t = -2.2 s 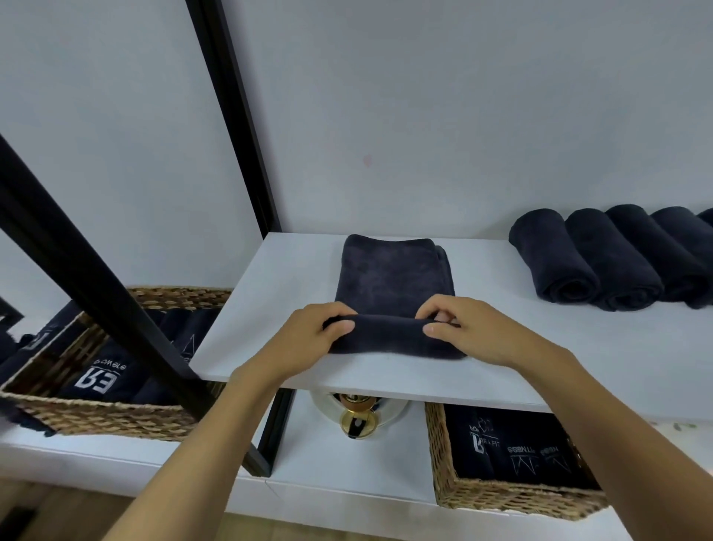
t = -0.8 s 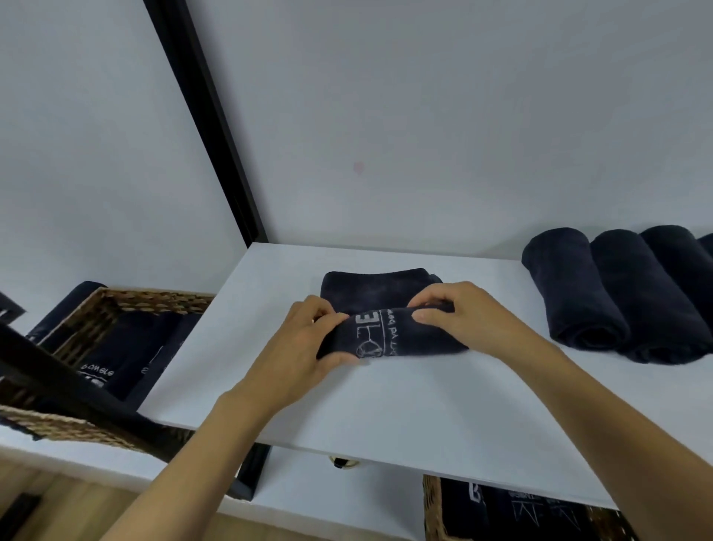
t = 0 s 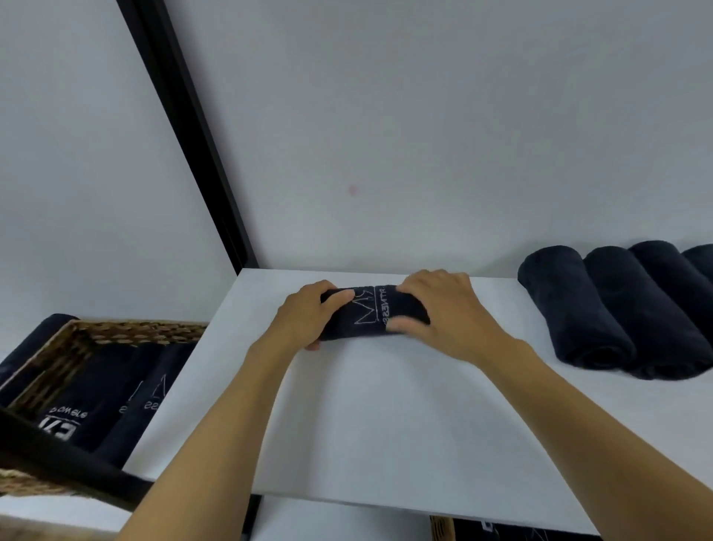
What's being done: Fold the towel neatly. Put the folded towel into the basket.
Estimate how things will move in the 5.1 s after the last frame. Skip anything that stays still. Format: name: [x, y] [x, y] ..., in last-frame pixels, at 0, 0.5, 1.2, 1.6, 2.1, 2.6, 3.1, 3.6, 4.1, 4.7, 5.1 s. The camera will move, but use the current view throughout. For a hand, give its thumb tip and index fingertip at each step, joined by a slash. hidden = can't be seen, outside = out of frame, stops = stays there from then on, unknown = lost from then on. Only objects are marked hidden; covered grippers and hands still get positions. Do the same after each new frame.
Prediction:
navy towel with white logo: [371, 311] [445, 303] [505, 293] [505, 290] [509, 294] [517, 300] [524, 312] stops
wicker basket of rolled towels: [507, 531] [507, 531] [507, 531] [507, 531] [507, 531] [507, 531] [507, 531] [538, 535] outside outside outside
left hand: [350, 288]/[345, 299] [461, 282]/[429, 271] [507, 288]/[504, 301] [512, 290]/[507, 297] [510, 286]/[502, 280] [516, 310]/[510, 297] outside [455, 536]/[443, 502] outside outside unknown
right hand: [389, 317]/[397, 292] [449, 303]/[467, 275] [524, 335]/[534, 323] [527, 332]/[531, 317] [524, 301]/[525, 281] [565, 345]/[561, 323] [609, 534]/[594, 523] outside outside outside outside

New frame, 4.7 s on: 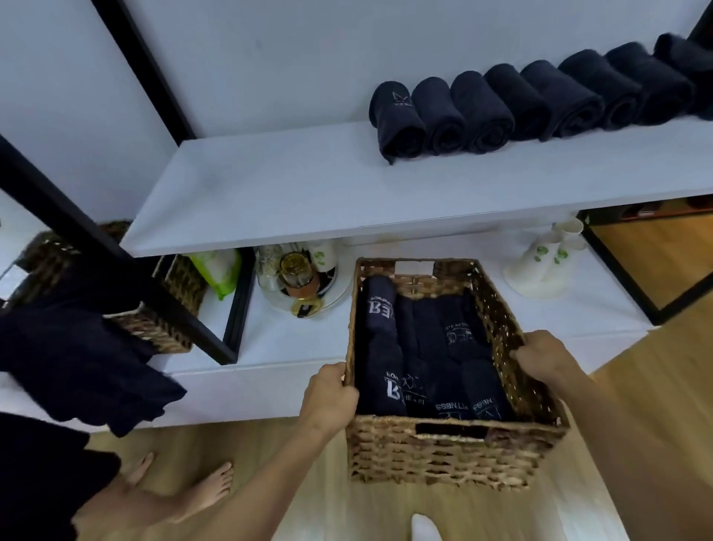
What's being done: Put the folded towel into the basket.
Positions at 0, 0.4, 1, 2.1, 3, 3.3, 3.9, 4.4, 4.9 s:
navy towel with white logo: [398, 120] [398, 120] hidden hidden [399, 102] [398, 114] outside [263, 61] [259, 76]
wicker basket of rolled towels: [440, 374] [422, 511] [194, 524] [245, 145] [244, 128] stops
left hand: [346, 392]/[358, 392] [263, 520]/[257, 525] outside [99, 127]/[114, 140] [412, 83]/[406, 86] [409, 112]/[395, 128] outside [267, 84]/[242, 60] [270, 95]/[243, 86]
right hand: [521, 355]/[518, 361] [557, 444]/[552, 445] [531, 279]/[566, 304] [344, 87]/[339, 94] [420, 98]/[421, 93] [403, 94]/[409, 113] outside [255, 65]/[255, 76] [275, 86]/[259, 70]

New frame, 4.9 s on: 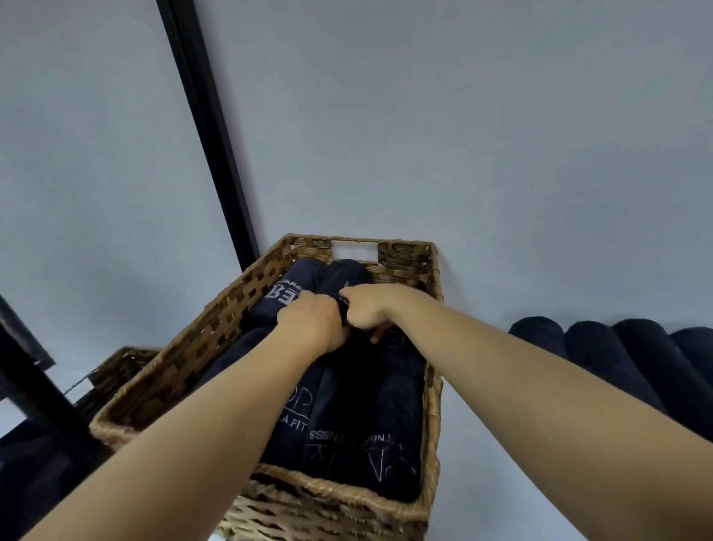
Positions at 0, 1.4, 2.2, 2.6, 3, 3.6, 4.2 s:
rolled navy towel: [540, 338] [457, 232] [370, 302] [383, 317] stops
rolled navy towel: [607, 359] [607, 359] [607, 359] [607, 359] [628, 401] [586, 323] [290, 333]
left hand: [347, 324]/[324, 304] [480, 204]/[460, 201] [382, 315]/[371, 288] [427, 251]/[430, 244] [612, 366]/[590, 370] [598, 290]/[575, 298] [335, 301]/[317, 298]
right hand: [355, 317]/[345, 289] [488, 196]/[473, 204] [387, 305]/[384, 302] [459, 236]/[443, 232] [613, 339]/[605, 331] [583, 273]/[588, 283] [314, 262]/[319, 274]

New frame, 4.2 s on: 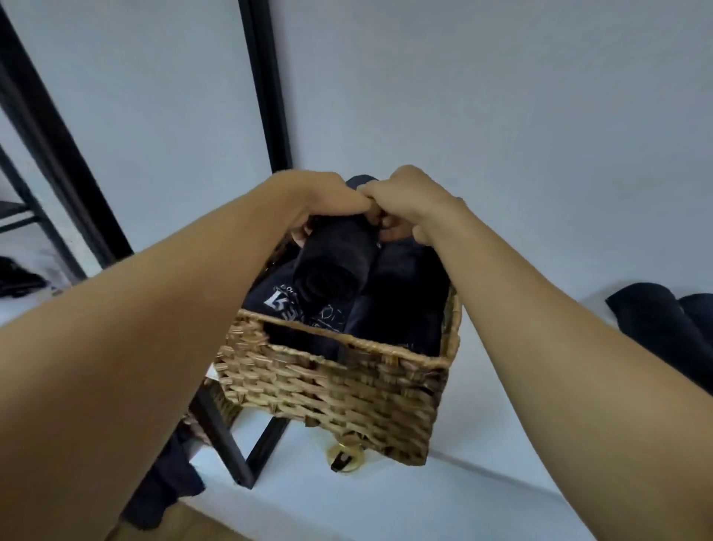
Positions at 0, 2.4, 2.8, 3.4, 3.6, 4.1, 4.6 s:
rolled navy towel: [340, 248] hidden [343, 301] stops
rolled navy towel: [657, 326] [559, 246] [387, 261] [388, 315] [380, 298] [393, 317] [393, 317]
rolled navy towel: [700, 316] [700, 316] [700, 316] [700, 316] [700, 316] [700, 316] outside
right hand: [361, 193]/[364, 204] [575, 202]/[578, 219] [396, 191]/[408, 219] [394, 284]/[418, 299] [395, 312]/[403, 318] [520, 235]/[519, 233] outside

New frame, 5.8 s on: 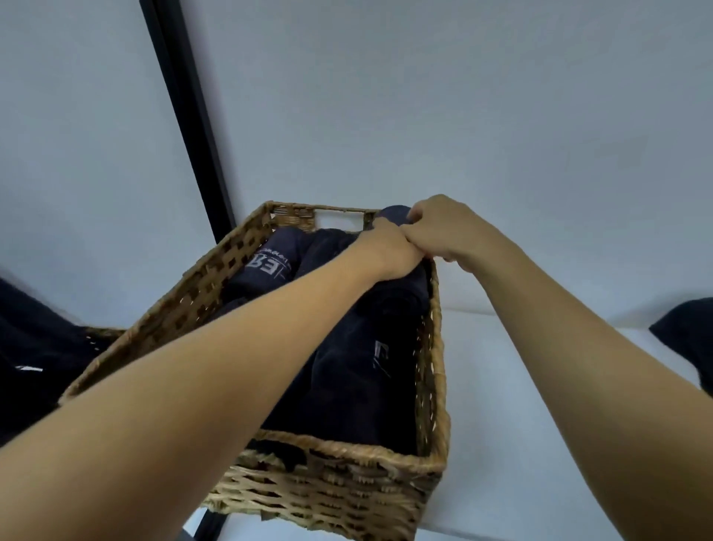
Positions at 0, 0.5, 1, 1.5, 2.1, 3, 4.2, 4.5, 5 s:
rolled navy towel: outside outside outside [701, 341] [405, 188] [332, 257] stops
rolled navy towel: outside outside outside outside outside outside outside [513, 198] [256, 222]
left hand: [437, 248]/[412, 245] [459, 215]/[463, 208] outside/[710, 313] outside/[696, 298] [420, 149]/[405, 150] [416, 178]/[403, 164] outside/[710, 264] [529, 138]/[513, 164] [250, 187]/[256, 200]
right hand: [407, 229]/[408, 228] [475, 203]/[456, 211] outside outside [432, 160]/[428, 166] [419, 207]/[411, 198] outside [518, 155]/[513, 162] [247, 175]/[284, 166]

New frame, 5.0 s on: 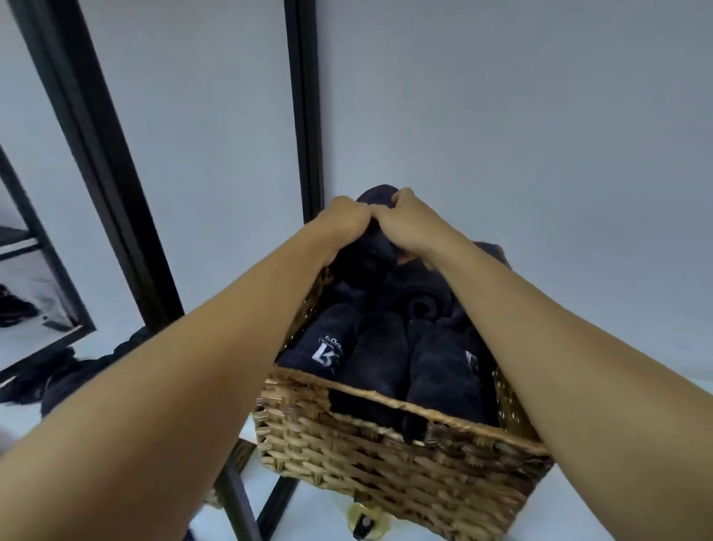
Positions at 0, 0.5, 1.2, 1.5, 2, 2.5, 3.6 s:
rolled navy towel: [368, 240] [379, 266] hidden hidden hidden [369, 253] [369, 253]
rolled navy towel: outside outside outside outside outside [643, 262] [316, 316]
left hand: [365, 212]/[364, 222] [374, 233]/[372, 241] outside outside outside [646, 233]/[628, 236] [327, 274]/[333, 277]
right hand: [369, 201]/[391, 196] [398, 246]/[390, 240] outside outside outside [662, 225]/[652, 226] [333, 273]/[337, 285]

